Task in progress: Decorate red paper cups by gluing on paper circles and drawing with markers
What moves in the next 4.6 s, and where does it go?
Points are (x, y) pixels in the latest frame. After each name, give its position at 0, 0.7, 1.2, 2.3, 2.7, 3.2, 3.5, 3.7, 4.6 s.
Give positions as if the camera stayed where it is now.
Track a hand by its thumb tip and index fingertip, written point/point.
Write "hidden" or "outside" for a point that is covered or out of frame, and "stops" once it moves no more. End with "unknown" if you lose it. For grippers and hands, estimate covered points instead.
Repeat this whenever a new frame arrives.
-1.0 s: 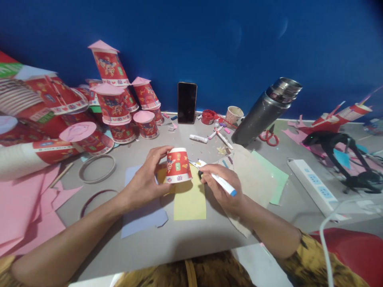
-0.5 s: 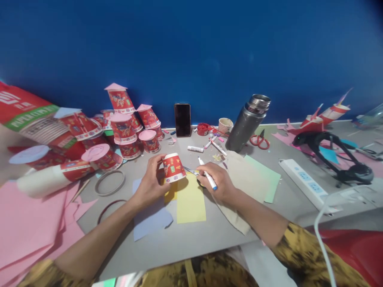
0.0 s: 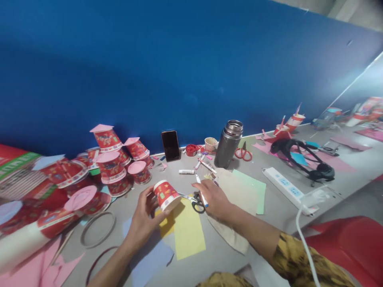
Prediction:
red patterned paper cup: (167, 196) (162, 192) (155, 193) (171, 196) (153, 218) (166, 233) (174, 201) (173, 201) (169, 204)
white marker with blue end: (202, 191) (203, 187) (201, 185) (213, 175) (195, 179) (176, 197) (189, 179) (187, 180) (191, 203)
left hand: (168, 206)/(156, 187) (163, 203)/(153, 182) (150, 212)/(154, 186) (170, 212)/(160, 183) (160, 207)/(174, 194) (178, 206)/(195, 225) (152, 198)/(168, 189) (179, 230)/(161, 184) (170, 218)/(167, 187)
right hand: (202, 196)/(192, 186) (208, 189)/(198, 183) (208, 184)/(199, 180) (205, 177)/(205, 179) (190, 207)/(182, 183) (192, 245)/(164, 200) (185, 226)/(177, 182) (181, 225)/(175, 182) (183, 206)/(181, 207)

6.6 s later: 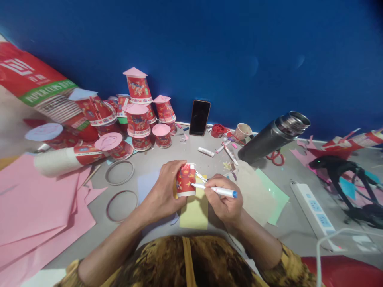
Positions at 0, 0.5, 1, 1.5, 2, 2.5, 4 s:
right hand: (207, 187)/(204, 191) (207, 187)/(205, 191) (207, 191)/(204, 195) (207, 192)/(204, 196) (206, 194)/(204, 200) (206, 194)/(204, 199) (208, 193)/(204, 196)

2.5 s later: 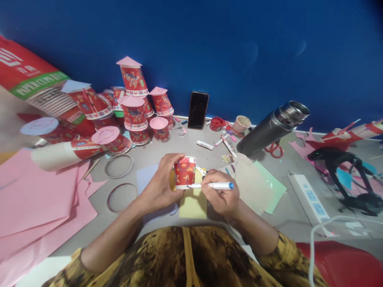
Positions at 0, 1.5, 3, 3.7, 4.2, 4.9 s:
white marker with blue end: (211, 186) (212, 184) (220, 188) (212, 193) (219, 190) (214, 192)
right hand: (204, 184)/(201, 189) (205, 183)/(201, 186) (209, 186)/(208, 192) (202, 191)/(200, 195) (209, 187)/(209, 194) (203, 189)/(201, 194)

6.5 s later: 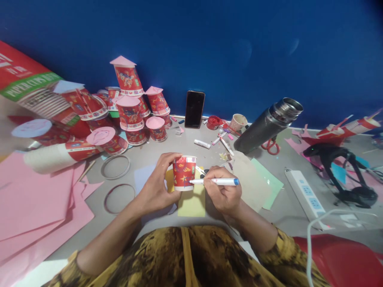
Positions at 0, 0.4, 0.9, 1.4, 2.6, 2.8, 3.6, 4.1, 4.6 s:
white marker with blue end: (215, 182) (215, 182) (216, 180) (215, 183) (217, 184) (220, 181) (214, 188) stops
right hand: (205, 179)/(204, 184) (205, 180)/(205, 185) (208, 179)/(206, 183) (205, 180)/(204, 186) (206, 181)/(206, 187) (210, 179)/(209, 183) (203, 186)/(201, 190) stops

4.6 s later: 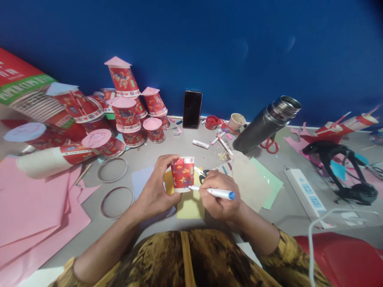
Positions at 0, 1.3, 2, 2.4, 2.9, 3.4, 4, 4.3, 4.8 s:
red patterned paper cup: (183, 175) (183, 174) (180, 167) (185, 163) (170, 162) (172, 163) (184, 167) stops
white marker with blue end: (212, 191) (222, 184) (210, 158) (207, 159) (208, 161) (209, 163) (202, 160) stops
left hand: (177, 189)/(181, 159) (181, 188)/(178, 157) (178, 181)/(172, 153) (185, 177)/(178, 155) (159, 153)/(176, 156) (164, 154)/(180, 157) (190, 185)/(178, 153) (182, 186)/(179, 153) (184, 182)/(175, 149)
right hand: (201, 188)/(200, 195) (211, 180)/(210, 187) (193, 177)/(201, 154) (189, 180)/(200, 149) (194, 179)/(199, 155) (200, 165)/(201, 159) (188, 184)/(198, 152) (187, 186)/(196, 155) (186, 186)/(194, 156)

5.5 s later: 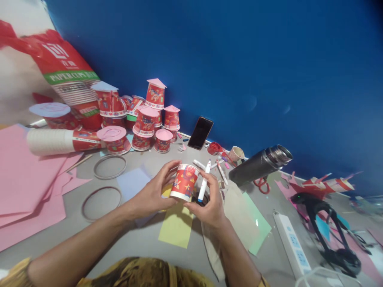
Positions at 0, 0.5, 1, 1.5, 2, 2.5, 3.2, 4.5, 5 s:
red patterned paper cup: (184, 183) (184, 181) (196, 186) (197, 217) (193, 232) (176, 195) (179, 198) (180, 199) (180, 201)
white marker with blue end: (204, 183) (203, 181) (220, 171) (219, 179) (216, 190) (213, 204) stops
left hand: (181, 201)/(181, 165) (179, 197)/(181, 165) (182, 197)/(185, 173) (176, 217)/(209, 202) (180, 236)/(212, 209) (172, 207)/(187, 180) (175, 207)/(190, 184) (177, 209)/(191, 186) (175, 210)/(191, 188)
right hand: (182, 203)/(200, 173) (185, 200)/(200, 171) (215, 191)/(202, 172) (216, 200)/(189, 195) (209, 197)/(189, 195) (210, 204)/(199, 192) (200, 198)/(197, 198) (201, 199)/(197, 203) (203, 198)/(198, 203)

